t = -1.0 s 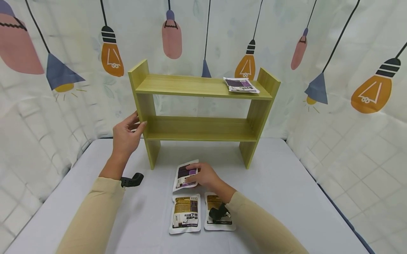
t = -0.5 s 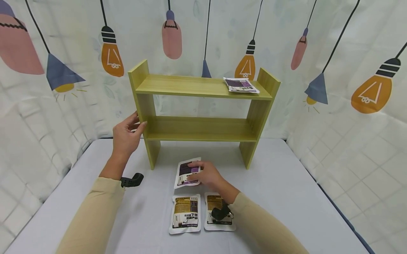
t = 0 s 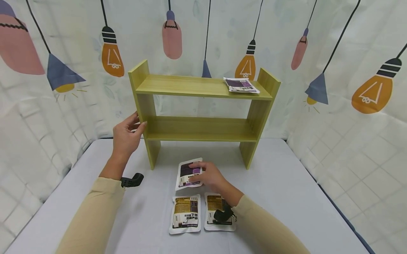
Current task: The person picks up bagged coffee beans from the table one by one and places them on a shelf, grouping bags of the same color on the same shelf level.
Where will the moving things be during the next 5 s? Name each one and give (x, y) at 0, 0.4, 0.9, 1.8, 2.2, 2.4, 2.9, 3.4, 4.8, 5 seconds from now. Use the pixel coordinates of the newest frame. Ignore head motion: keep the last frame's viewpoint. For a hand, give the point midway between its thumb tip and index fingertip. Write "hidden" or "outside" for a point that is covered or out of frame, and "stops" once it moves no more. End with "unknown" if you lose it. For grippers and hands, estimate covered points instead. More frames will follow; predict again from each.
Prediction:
purple and white coffee bag: (189, 174) (190, 174) (190, 175) (192, 172) (191, 170) (191, 169) (190, 162) (190, 155) (186, 140) (184, 137)
right hand: (182, 176) (182, 177) (184, 176) (186, 174) (186, 171) (186, 169) (186, 162) (186, 155) (182, 140) (181, 137)

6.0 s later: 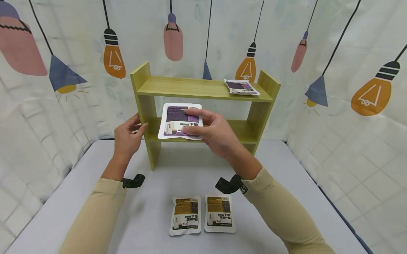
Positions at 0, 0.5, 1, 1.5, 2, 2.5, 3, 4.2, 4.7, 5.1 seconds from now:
purple and white coffee bag: (181, 121) (177, 112) (177, 105) (178, 101) (177, 99) (177, 94) (178, 89) (180, 86) stops
right hand: (177, 121) (173, 112) (173, 105) (173, 101) (172, 99) (172, 94) stops

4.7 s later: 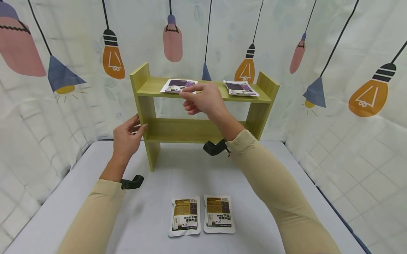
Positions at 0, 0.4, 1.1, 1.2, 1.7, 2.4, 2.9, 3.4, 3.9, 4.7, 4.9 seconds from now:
right hand: (173, 93) (173, 92) (174, 91) (175, 92) (182, 109) (192, 139) (201, 160) (208, 178) (211, 194) (213, 209) (211, 210)

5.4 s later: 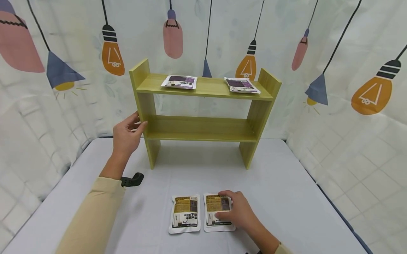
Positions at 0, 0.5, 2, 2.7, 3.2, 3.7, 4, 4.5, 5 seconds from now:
brown and white coffee bag: (219, 212) (219, 211) (219, 204) (219, 188) (220, 181) (221, 175) (222, 170) (226, 163) (228, 157)
right hand: (210, 208) (209, 211) (210, 202) (212, 186) (213, 179) (215, 173) (218, 169) (222, 162) (224, 155)

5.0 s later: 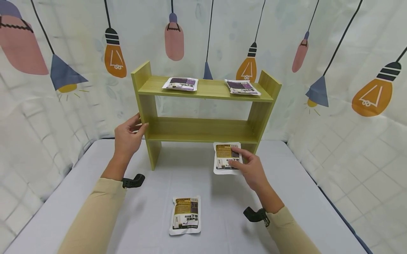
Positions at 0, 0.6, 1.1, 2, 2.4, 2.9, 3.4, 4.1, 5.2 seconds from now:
brown and white coffee bag: (228, 158) (231, 152) (232, 149) (232, 147) (231, 145) (231, 143) (230, 141) (230, 138) (229, 133)
right hand: (225, 156) (227, 151) (227, 150) (227, 150) (227, 149) (226, 147) (226, 146) (227, 143) (225, 139)

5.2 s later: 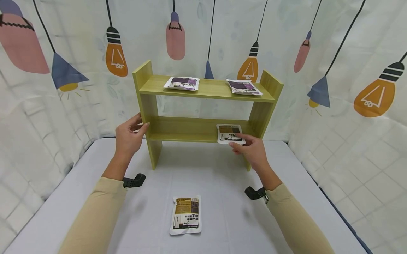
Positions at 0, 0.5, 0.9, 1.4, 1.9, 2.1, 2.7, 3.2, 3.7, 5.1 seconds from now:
right hand: (226, 139) (225, 138) (225, 137) (225, 137) (225, 136) (224, 136) (226, 136) (223, 140) (216, 153) (195, 193)

